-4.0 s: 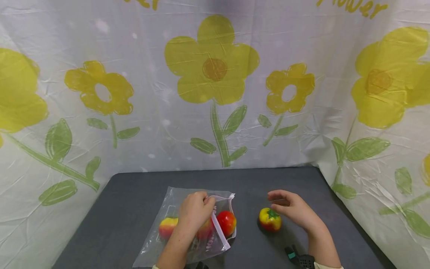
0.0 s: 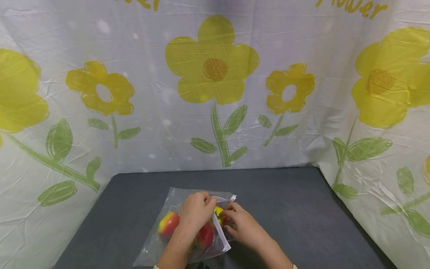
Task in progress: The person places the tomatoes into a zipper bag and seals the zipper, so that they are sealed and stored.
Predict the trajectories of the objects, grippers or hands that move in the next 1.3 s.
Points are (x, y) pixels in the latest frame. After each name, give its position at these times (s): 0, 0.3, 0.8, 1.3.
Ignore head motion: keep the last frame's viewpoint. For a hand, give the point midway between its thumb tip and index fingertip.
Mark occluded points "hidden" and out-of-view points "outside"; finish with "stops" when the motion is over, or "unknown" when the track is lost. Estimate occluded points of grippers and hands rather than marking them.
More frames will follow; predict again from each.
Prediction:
right hand: (219, 220) (220, 219) (230, 228) (220, 253)

